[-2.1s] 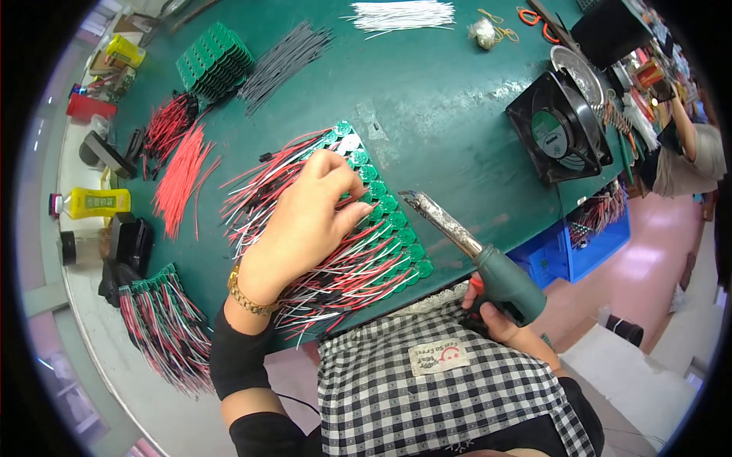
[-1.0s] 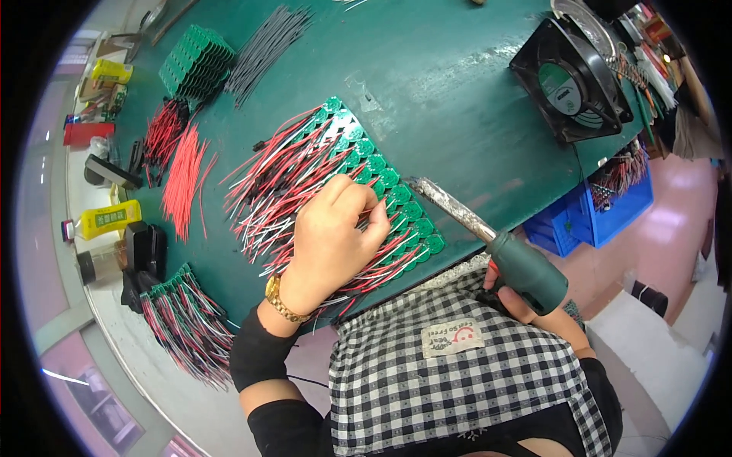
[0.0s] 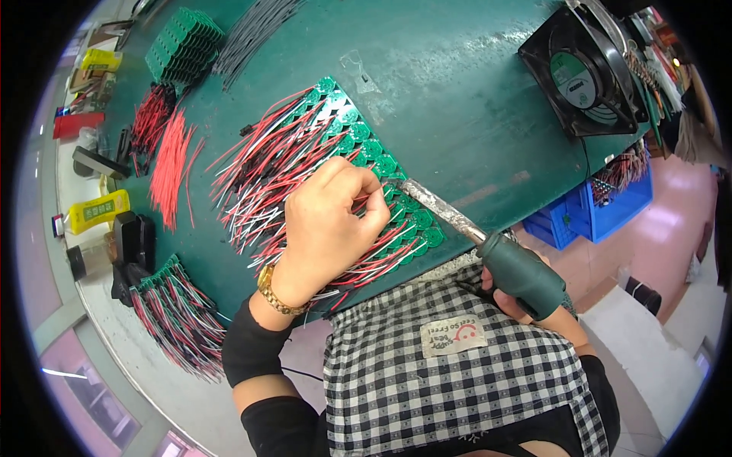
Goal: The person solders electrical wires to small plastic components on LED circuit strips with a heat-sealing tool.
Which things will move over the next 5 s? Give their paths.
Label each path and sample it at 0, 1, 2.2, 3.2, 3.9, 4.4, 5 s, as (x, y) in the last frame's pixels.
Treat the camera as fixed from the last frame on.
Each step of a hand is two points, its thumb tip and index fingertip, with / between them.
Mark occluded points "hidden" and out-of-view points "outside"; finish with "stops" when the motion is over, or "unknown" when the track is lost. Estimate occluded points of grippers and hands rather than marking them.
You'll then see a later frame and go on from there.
green soldering gun: (495, 249) (533, 227) (510, 233) (494, 262) (523, 260) (516, 270) (512, 273)
red wire: (188, 179) (178, 150) (389, 205) (380, 212) hidden hidden hidden
left hand: (370, 192)/(368, 193) (206, 167)/(198, 158) (370, 211)/(369, 212) (361, 225)/(360, 226) (365, 223)/(365, 224) (371, 229)/(374, 231) (370, 230)/(371, 233)
right hand: (488, 295)/(483, 267) (521, 279)/(508, 233) (497, 277)/(492, 254) (485, 307)/(483, 280) (500, 303)/(496, 273) (503, 313)/(503, 282) (500, 317)/(501, 284)

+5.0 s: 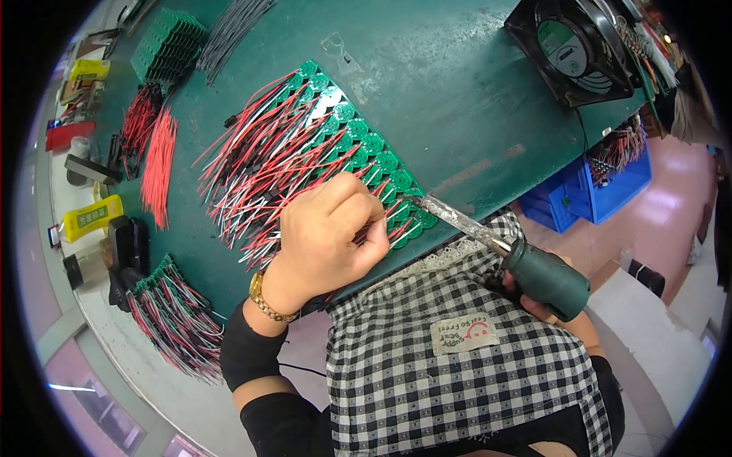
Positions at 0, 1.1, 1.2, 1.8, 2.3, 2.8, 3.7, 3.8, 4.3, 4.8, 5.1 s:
green soldering gun: (519, 257) (556, 230) (555, 229) (539, 220) (534, 222) (527, 218) (520, 250) (522, 250) (523, 253) (536, 245) (584, 232)
red wire: hidden (346, 84) (346, 84) (335, 24) (328, 40) (351, 29) (383, 211) (386, 209) (389, 210) hidden hidden
left hand: (367, 216)/(368, 218) (318, 62)/(349, 34) (314, 66)/(348, 41) (348, 95)/(350, 80) (293, 58)/(288, 46) (351, 37)/(344, 27) (380, 209)/(378, 209) (382, 210)/(379, 211) (381, 207)/(381, 208) (382, 212)/(381, 212) (415, 137)/(440, 120)
right hand: (509, 304)/(509, 269) (538, 278)/(526, 242) (537, 278)/(525, 243) (521, 266)/(510, 241) (518, 268)/(506, 239) (512, 261)/(504, 244) (516, 296)/(503, 275) (515, 297)/(503, 273) (512, 302)/(503, 272) (517, 286)/(506, 262) (550, 277)/(544, 230)

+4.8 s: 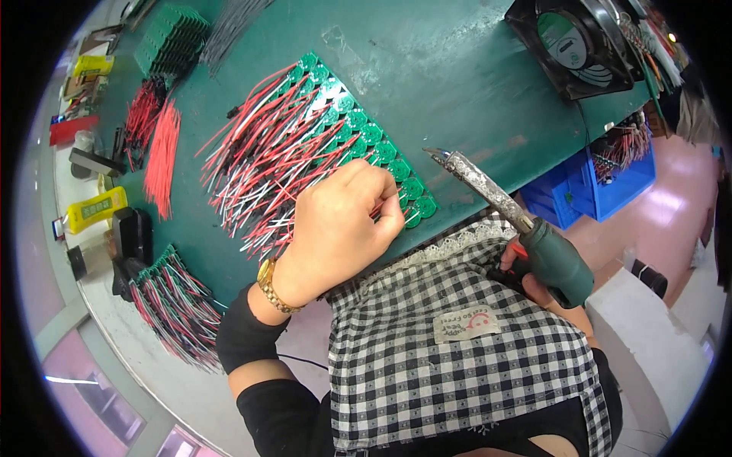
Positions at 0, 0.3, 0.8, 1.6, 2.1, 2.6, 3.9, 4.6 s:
green soldering gun: (538, 238) (587, 226) (569, 216) (534, 245) (514, 262) (532, 263) (547, 200) (567, 97)
red wire: hidden hidden (417, 87) (397, 215) (392, 220) (395, 221) hidden hidden
left hand: (383, 201)/(381, 200) (414, 126)/(438, 109) (391, 97)/(388, 83) (383, 226)/(381, 229) (374, 229)/(373, 236) (377, 230)/(375, 236) (288, 252)/(278, 244) (268, 164)/(259, 150)
right hand: (518, 279)/(507, 254) (551, 270)/(546, 223) (547, 262)/(536, 218) (519, 266)/(509, 248) (505, 295)/(509, 262) (514, 293)/(513, 271) (536, 253)/(521, 211) (565, 178)/(539, 131)

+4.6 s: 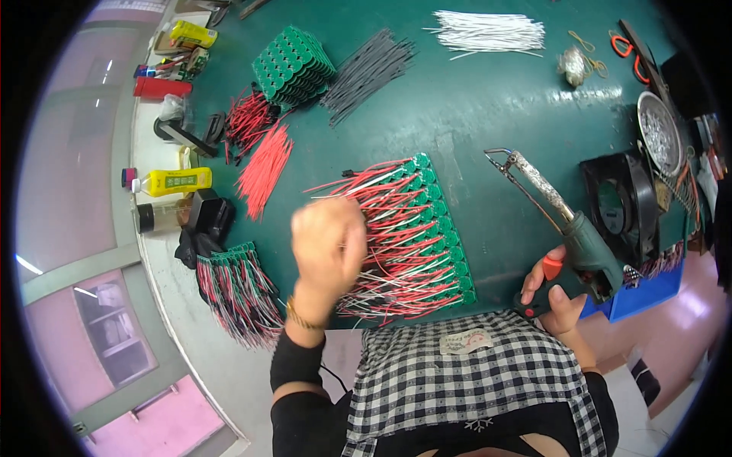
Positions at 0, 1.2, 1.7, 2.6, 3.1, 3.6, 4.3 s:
green soldering gun: (578, 230) (594, 250) (562, 254) (528, 276) (519, 277) (519, 274) (578, 264)
small bunch of dark gray wires: hidden (333, 127) (412, 189) (419, 196) (422, 197) stops
left hand: (364, 223)/(361, 212) (375, 150)/(369, 152) (416, 191)/(413, 187) (424, 197)/(419, 192) (422, 195)/(421, 193) (425, 194)/(423, 191) (430, 194)/(426, 189)
right hand: (552, 288)/(551, 248) (556, 306)/(564, 265) (529, 311)/(538, 270) (504, 325)/(503, 307) (506, 314)/(506, 307) (505, 310)/(506, 306) (539, 326)/(543, 278)

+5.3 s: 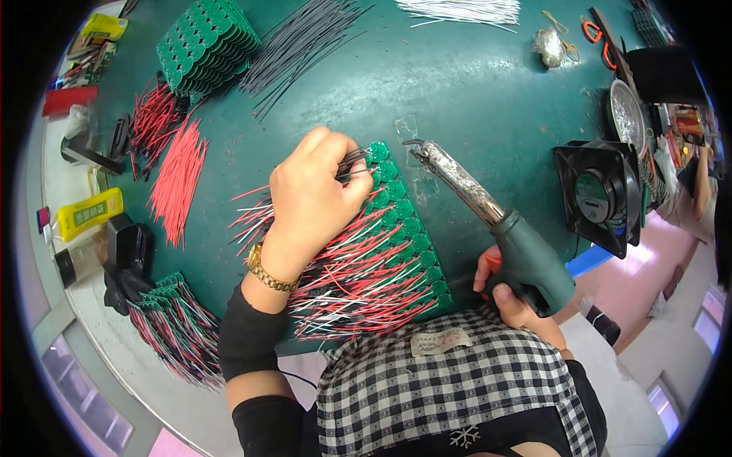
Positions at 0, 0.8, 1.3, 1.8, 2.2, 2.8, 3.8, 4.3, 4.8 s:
green soldering gun: (511, 231) (486, 236) (498, 237) (514, 235) (525, 247) (478, 251) (516, 253) (525, 237) (552, 215)
small bunch of dark gray wires: (350, 163) (358, 180) (358, 178) (360, 175) (361, 184) (364, 198) (366, 194) (361, 182) (353, 134)
left hand: (356, 165)/(350, 162) (363, 175)/(359, 172) (363, 176)/(359, 174) (363, 176)/(359, 171) (351, 206)/(368, 181) (369, 197)/(366, 192) (370, 192)/(368, 190) (365, 183)/(363, 179) (351, 146)/(356, 134)
right hand: (490, 292)/(482, 256) (478, 293)/(472, 274) (485, 299)/(475, 262) (492, 297)/(484, 257) (499, 303)/(494, 271) (475, 307)/(470, 288) (484, 307)/(481, 281) (506, 298)/(495, 250) (516, 285)/(513, 226)

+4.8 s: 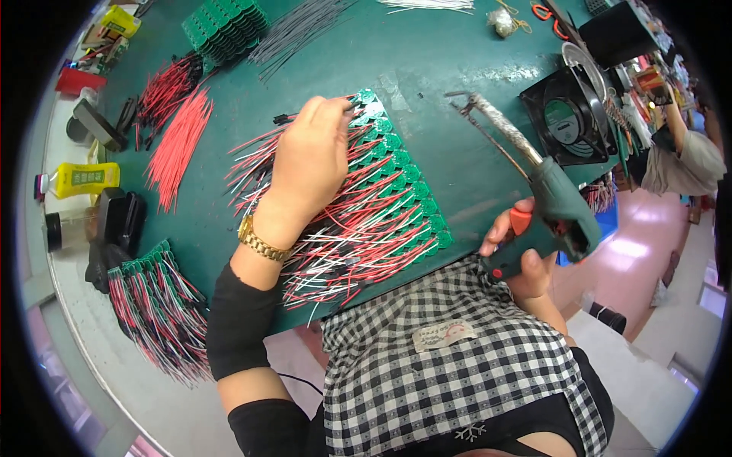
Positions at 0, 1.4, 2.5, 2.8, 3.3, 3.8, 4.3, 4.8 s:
green soldering gun: (548, 179) (476, 193) (505, 227) (502, 228) (490, 233) (508, 235) (508, 239) (498, 258)
small bunch of dark gray wires: (349, 109) (374, 136) (363, 149) (371, 163) (378, 165) (377, 165) (374, 169) (388, 182)
left hand: (347, 121)/(351, 108) (375, 140)/(366, 141) (373, 152)/(367, 146) (379, 165)/(373, 159) (379, 169)/(374, 165) (375, 167)/(370, 163) (373, 172)/(367, 167) (383, 192)/(379, 185)
right hand: (521, 255)/(510, 199) (474, 268)/(470, 221) (493, 289)/(481, 236) (488, 286)/(479, 237) (477, 287)/(471, 267) (494, 298)/(479, 251) (492, 297)/(477, 254) (484, 305)/(476, 269)

